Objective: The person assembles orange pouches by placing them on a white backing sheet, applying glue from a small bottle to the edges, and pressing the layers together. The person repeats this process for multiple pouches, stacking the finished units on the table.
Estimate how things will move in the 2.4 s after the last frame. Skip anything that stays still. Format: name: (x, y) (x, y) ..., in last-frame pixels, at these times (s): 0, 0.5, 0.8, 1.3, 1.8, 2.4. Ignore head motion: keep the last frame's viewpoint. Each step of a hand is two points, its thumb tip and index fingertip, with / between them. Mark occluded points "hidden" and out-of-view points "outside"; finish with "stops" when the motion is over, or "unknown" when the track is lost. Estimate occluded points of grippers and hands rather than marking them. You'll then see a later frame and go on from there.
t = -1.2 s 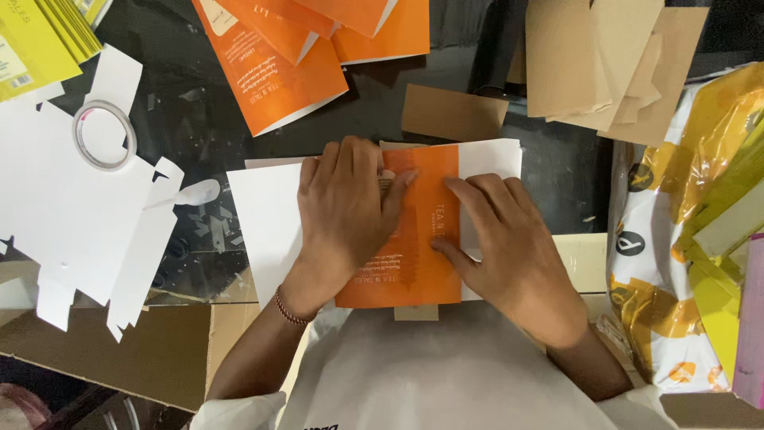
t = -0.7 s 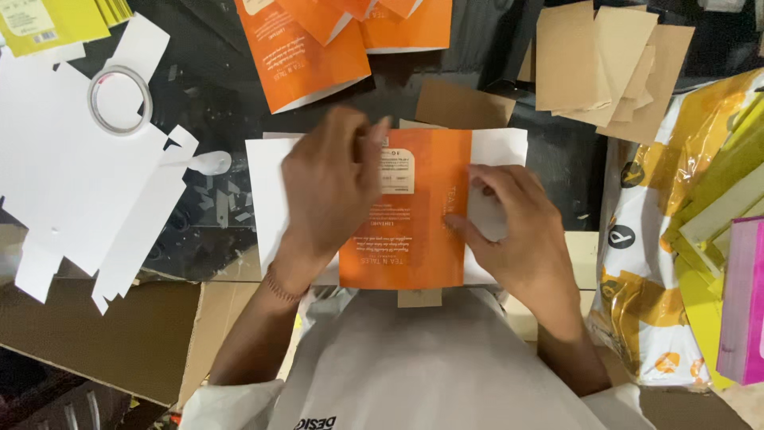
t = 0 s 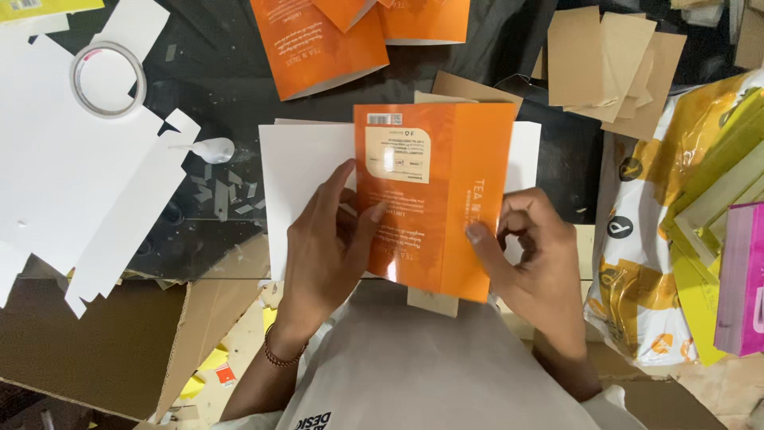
orange printed tea pouch: (430, 198) (444, 212) (441, 205) (429, 205) (391, 154) (391, 135)
long tan cardboard strip: (432, 302) (426, 320) (433, 317) (439, 324) (434, 273) (462, 226)
left hand: (376, 208)/(352, 163) (380, 211)/(369, 167) (383, 213)/(361, 168) (382, 231)/(332, 162) (354, 197)/(296, 139) (351, 179)/(341, 150)
right hand: (473, 224)/(497, 228) (478, 234)/(507, 248) (481, 232)/(514, 242) (483, 229)/(512, 234) (457, 272)/(451, 263) (456, 232)/(460, 239)

